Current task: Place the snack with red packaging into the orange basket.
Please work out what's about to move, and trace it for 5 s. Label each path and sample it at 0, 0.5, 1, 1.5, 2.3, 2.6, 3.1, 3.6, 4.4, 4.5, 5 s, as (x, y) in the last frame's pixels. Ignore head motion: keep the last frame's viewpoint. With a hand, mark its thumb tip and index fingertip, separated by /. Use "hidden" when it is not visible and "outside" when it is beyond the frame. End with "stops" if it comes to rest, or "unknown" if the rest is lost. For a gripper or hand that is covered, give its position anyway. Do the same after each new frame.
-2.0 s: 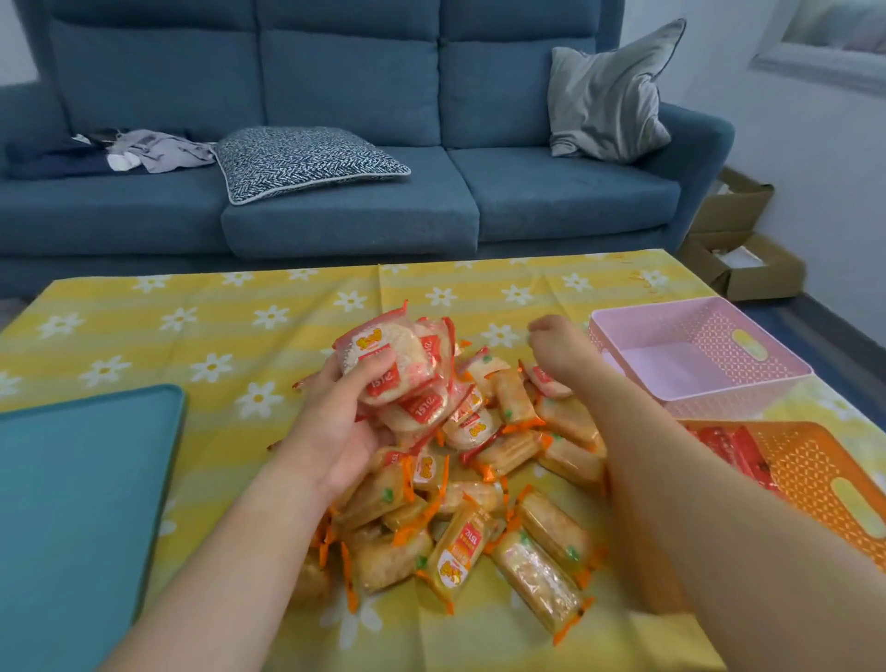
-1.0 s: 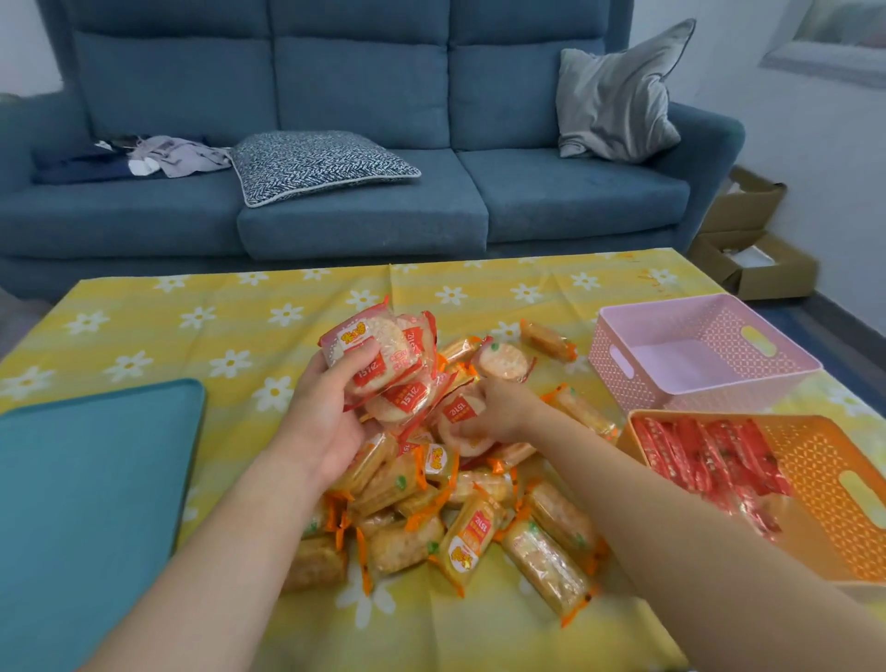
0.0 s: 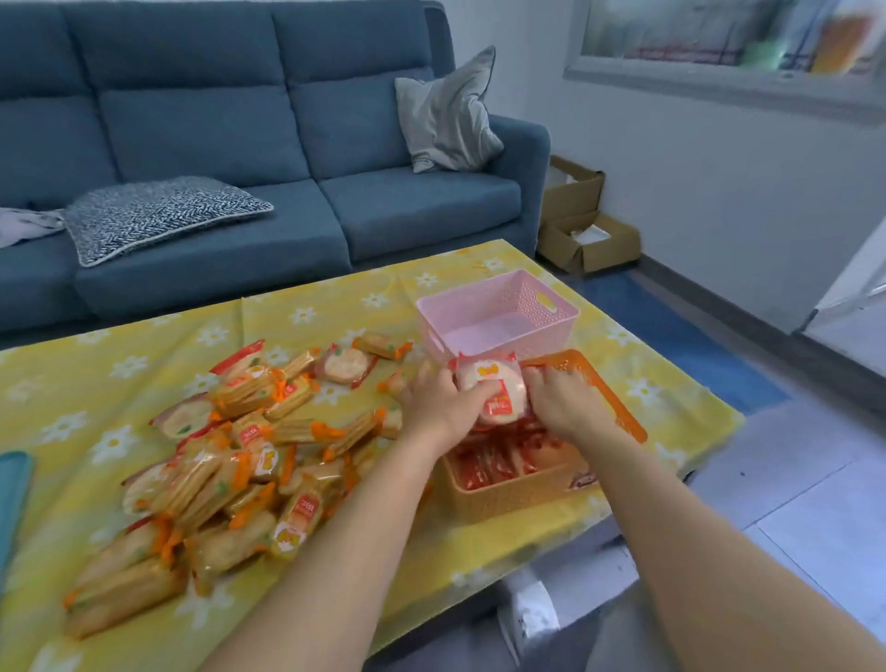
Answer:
bunch of red-wrapped rice crackers: (489, 391) (496, 390) (529, 395) (538, 393) (529, 398) (535, 394) (531, 395) (517, 409) (537, 419) (537, 419) (521, 391)
red-wrapped round rice cracker: (403, 368) (507, 343) (609, 319) (597, 369) hidden hidden hidden hidden hidden hidden hidden
left hand: (507, 375)/(473, 368) (489, 384)/(453, 361) (506, 336)/(505, 322) (558, 399)/(538, 353) (521, 332)/(525, 337) (553, 393)/(522, 377) (551, 351)/(550, 344) (508, 417)/(473, 364) (532, 353)/(526, 353) (541, 360)/(536, 350) (543, 439)/(539, 429)
right hand: (543, 357)/(530, 384) (496, 382)/(512, 347) (618, 312)/(613, 300) (607, 361)/(568, 362) (609, 325)/(593, 315) (605, 367)/(563, 359) (557, 381)/(549, 362) (615, 361)/(579, 363) (605, 342)/(574, 337) (605, 340)/(574, 298) (579, 378)/(588, 378)

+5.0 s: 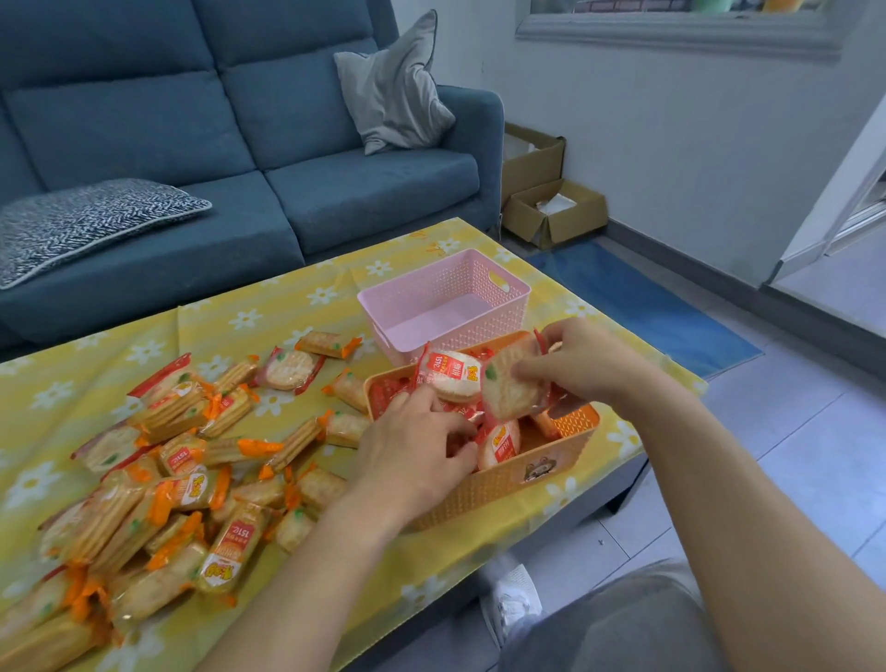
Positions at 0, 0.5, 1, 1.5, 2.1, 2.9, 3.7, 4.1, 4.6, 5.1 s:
bunch of red-wrapped rice crackers: (454, 388) (450, 383) (453, 370) (444, 379) (443, 374) (443, 374) (415, 350) (448, 364) (457, 363) (480, 349)
left hand: (481, 438)/(480, 425) (476, 439)/(494, 443) (447, 400)/(454, 388) (434, 393)/(425, 370) (452, 444)/(495, 427) (493, 446)/(498, 449) (419, 348)/(388, 313) (485, 420)/(507, 411) (450, 370)/(433, 328) (487, 370)/(472, 332)
right hand: (516, 367)/(528, 364) (526, 383)/(536, 405) (482, 410)/(496, 411) (478, 442)/(494, 450) (527, 428)/(515, 436) (506, 414)/(478, 413) (456, 315)/(451, 349) (525, 366)/(534, 387) (505, 412)/(511, 421) (490, 310)/(484, 347)

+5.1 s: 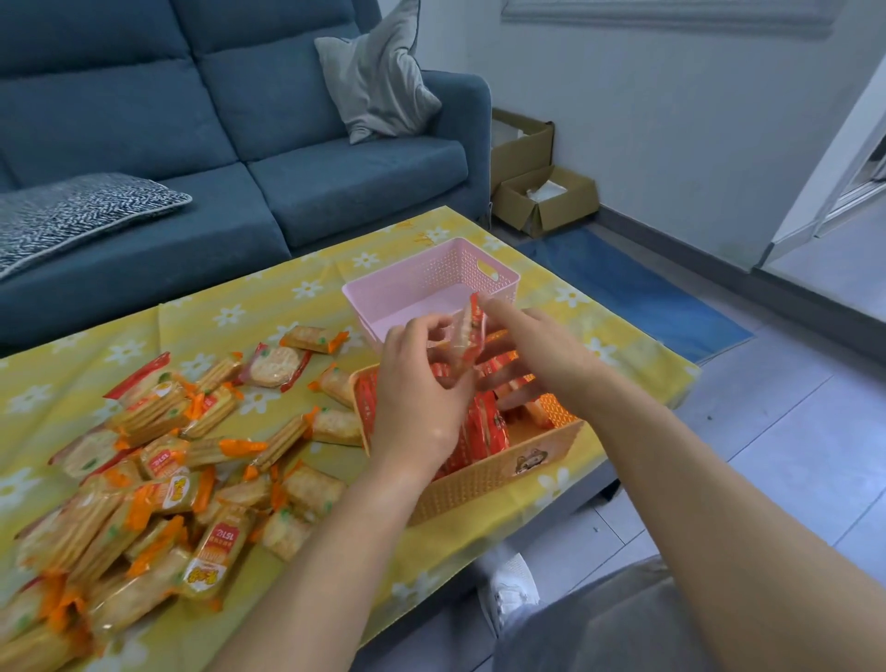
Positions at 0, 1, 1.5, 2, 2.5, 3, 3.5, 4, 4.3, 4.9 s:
red-wrapped round rice cracker: (86, 453) (86, 453) (86, 453) (86, 453) (86, 453) (86, 453) (86, 453) (86, 453) (70, 458) (19, 474)
red-wrapped round rice cracker: hidden hidden hidden hidden (50, 537) (50, 537) (50, 537) (67, 527) (62, 511) (29, 497)
orange-wrapped snack bar: hidden hidden hidden hidden hidden (94, 505) outside outside stops
left hand: (474, 362)/(457, 322) (491, 403)/(503, 394) (518, 395)/(499, 353) (426, 392)/(426, 378) (154, 538)/(161, 522) (53, 568)/(58, 497) outside (52, 559)/(25, 533) (31, 526)/outside outside
right hand: (475, 299)/(471, 338) (559, 365)/(547, 374) (542, 344)/(546, 353) (525, 352)/(517, 348) (301, 409)/(308, 386) (63, 561)/(60, 508) (108, 495)/(100, 453) (61, 547)/(85, 536) (65, 470)/(69, 447) outside

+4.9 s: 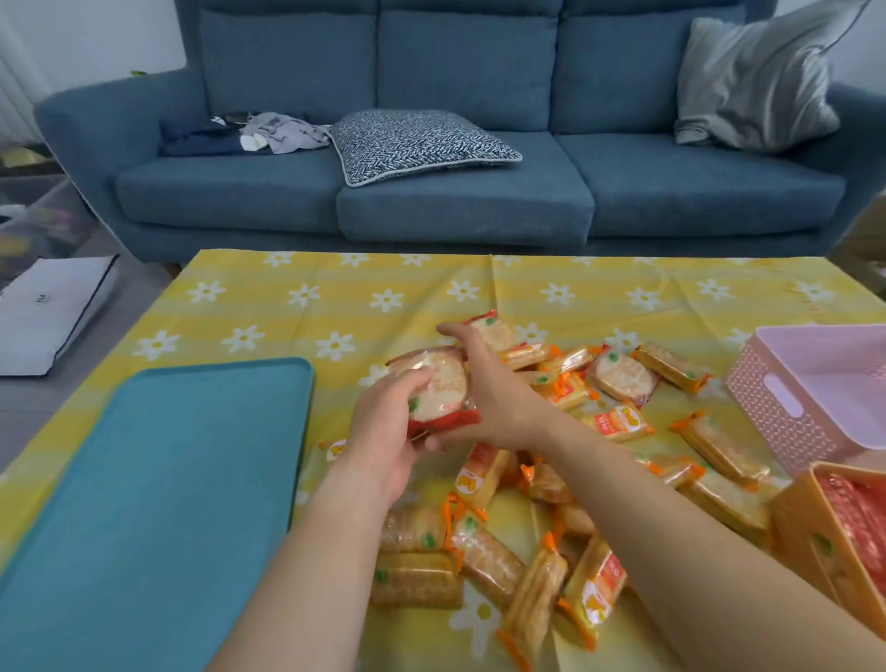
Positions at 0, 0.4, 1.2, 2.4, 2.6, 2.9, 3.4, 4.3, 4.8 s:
orange basket: (838, 533) (838, 533) (838, 533) (838, 533) outside outside outside stops
red-wrapped round rice cracker: (622, 376) (622, 376) (622, 376) outside outside outside outside outside outside
red-wrapped round rice cracker: (491, 333) (479, 333) (455, 370) hidden hidden hidden hidden hidden hidden
red-wrapped round rice cracker: (435, 387) (406, 378) hidden hidden hidden hidden hidden hidden hidden
red-wrapped round rice cracker: (438, 413) (419, 405) (459, 414) hidden hidden hidden hidden hidden hidden
left hand: (428, 371)/(436, 365) (408, 355)/(379, 372) (458, 356)/(454, 354) outside outside/(856, 519) (845, 550)/(828, 563) outside outside outside
right hand: (427, 445)/(437, 334) (483, 344)/(504, 326) (574, 340)/(563, 303) outside outside outside outside outside outside

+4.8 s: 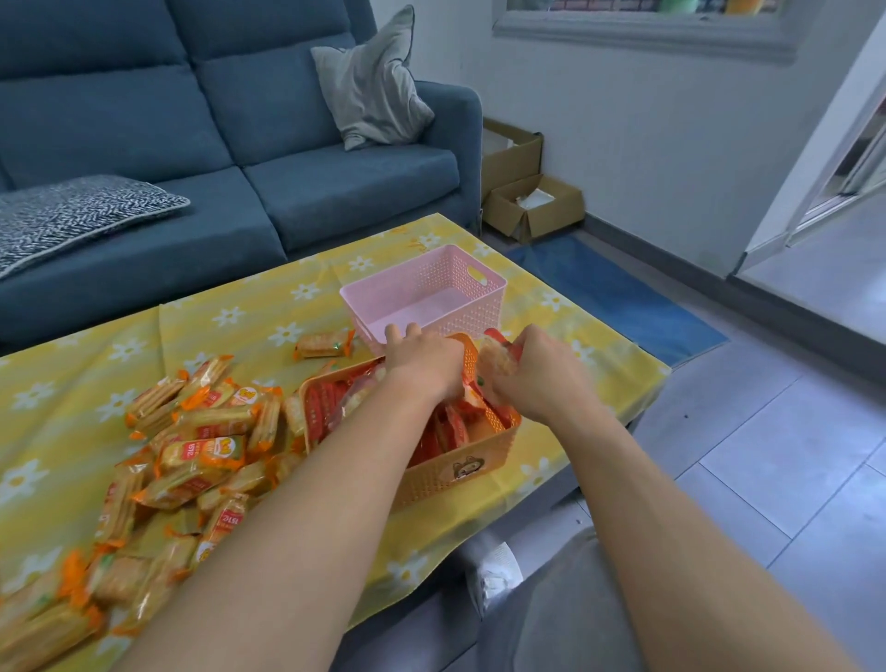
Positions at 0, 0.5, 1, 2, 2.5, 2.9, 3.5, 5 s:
red-wrapped round rice cracker: (496, 371) (473, 363) (467, 377) hidden hidden hidden hidden hidden
left hand: (446, 373)/(449, 365) (454, 363)/(460, 355) (446, 365)/(459, 371) (396, 359)/(376, 313) (393, 380)/(370, 340) (408, 371)/(422, 330) (416, 394)/(393, 332) (463, 410)/(463, 401)
right hand: (490, 346)/(517, 356) (483, 348)/(488, 350) (480, 350)/(470, 351) (455, 354)/(454, 330) (454, 400)/(465, 383) (451, 355)/(454, 317) (473, 360)/(493, 355) (505, 367)/(512, 368)

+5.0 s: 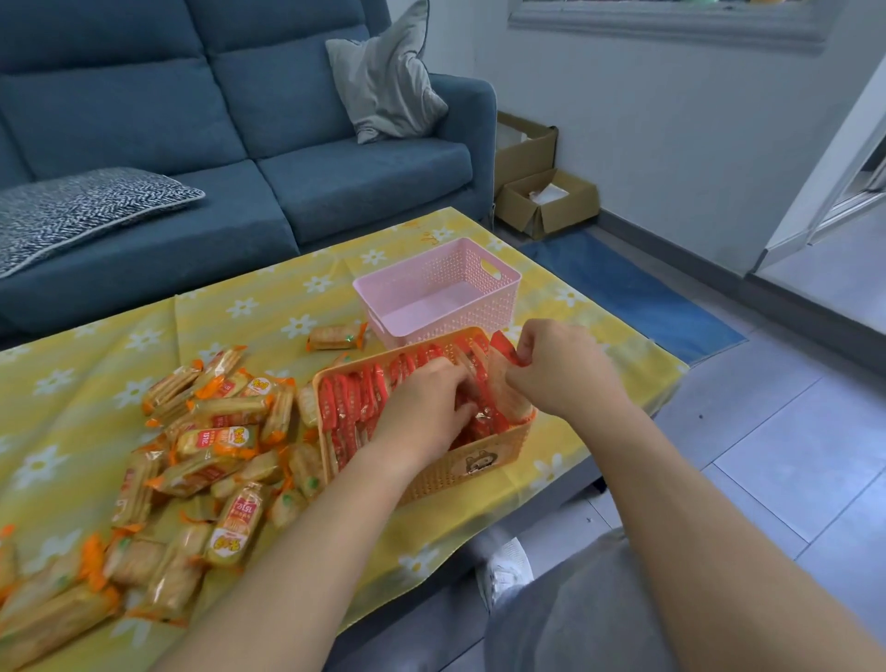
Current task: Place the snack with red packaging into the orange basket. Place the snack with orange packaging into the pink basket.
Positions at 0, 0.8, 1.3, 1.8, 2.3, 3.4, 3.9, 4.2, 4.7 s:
orange basket: (422, 416) (422, 416) (413, 418) (236, 358) (302, 250) (376, 283) stops
pink basket: (436, 291) (436, 291) (436, 291) (442, 293) (442, 312) (437, 340) stops
orange-wrapped snack bar: hidden hidden hidden (311, 528) (311, 528) (311, 528) (311, 528) (333, 545) (245, 487)
orange-wrapped snack bar: hidden hidden hidden (316, 473) (316, 473) (316, 473) (319, 473) (297, 512) (222, 490)
orange-wrapped snack bar: (177, 571) (177, 571) (177, 571) (177, 571) (177, 571) (177, 571) (170, 569) (182, 563) (142, 542)
left hand: (476, 403)/(476, 395) (482, 395)/(489, 393) (341, 408)/(337, 442) (130, 388)/(142, 390) (232, 266)/(245, 273) (245, 385)/(247, 382) (251, 552)/(189, 496) (233, 579)/(179, 502) (155, 561)/(139, 524)
right hand: (519, 361)/(527, 362) (518, 378)/(522, 373) (493, 327)/(495, 355) (385, 330)/(401, 301) (407, 352)/(403, 347) (280, 404)/(290, 403) (285, 463)/(310, 430) (278, 566)/(321, 492) (223, 531)/(234, 464)

